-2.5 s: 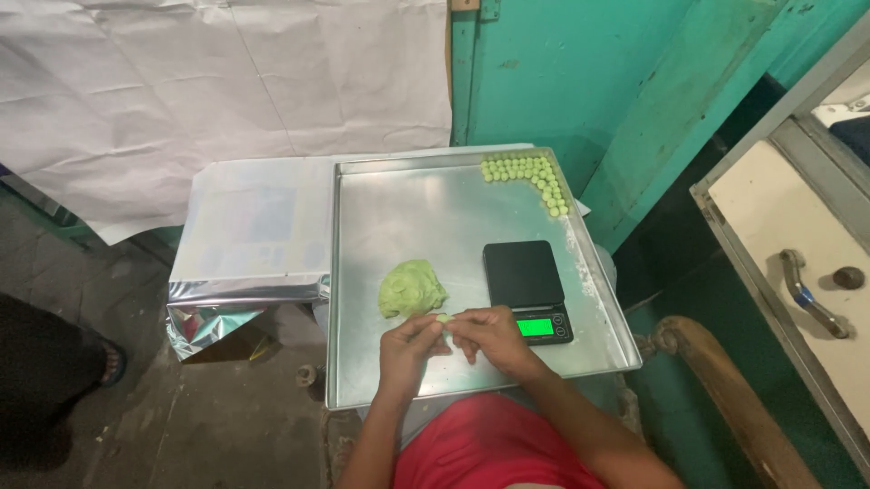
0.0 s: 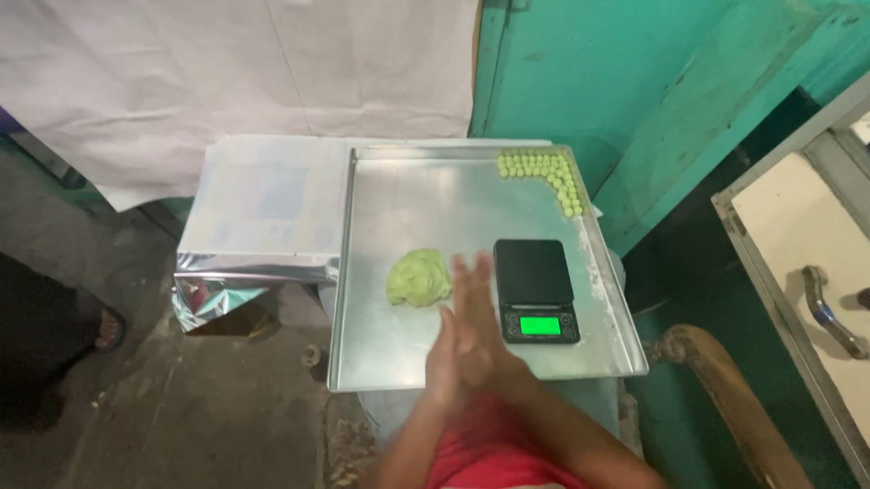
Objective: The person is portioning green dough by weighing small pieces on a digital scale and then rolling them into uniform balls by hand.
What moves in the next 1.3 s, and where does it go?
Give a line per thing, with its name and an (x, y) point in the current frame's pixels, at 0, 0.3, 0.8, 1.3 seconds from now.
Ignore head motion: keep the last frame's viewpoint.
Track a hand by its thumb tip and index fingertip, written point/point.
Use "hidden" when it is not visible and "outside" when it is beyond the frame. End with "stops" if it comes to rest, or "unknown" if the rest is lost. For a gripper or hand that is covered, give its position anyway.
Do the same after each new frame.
small green dough piece: hidden hidden (437, 321) (447, 306)
left hand: (471, 309)/(478, 279) (446, 298)/(472, 280) (402, 297)/(438, 283) (444, 313)/(441, 300)
right hand: (470, 344)/(470, 265) (438, 311)/(454, 261) (438, 338)/(434, 314) (449, 315)/(447, 300)

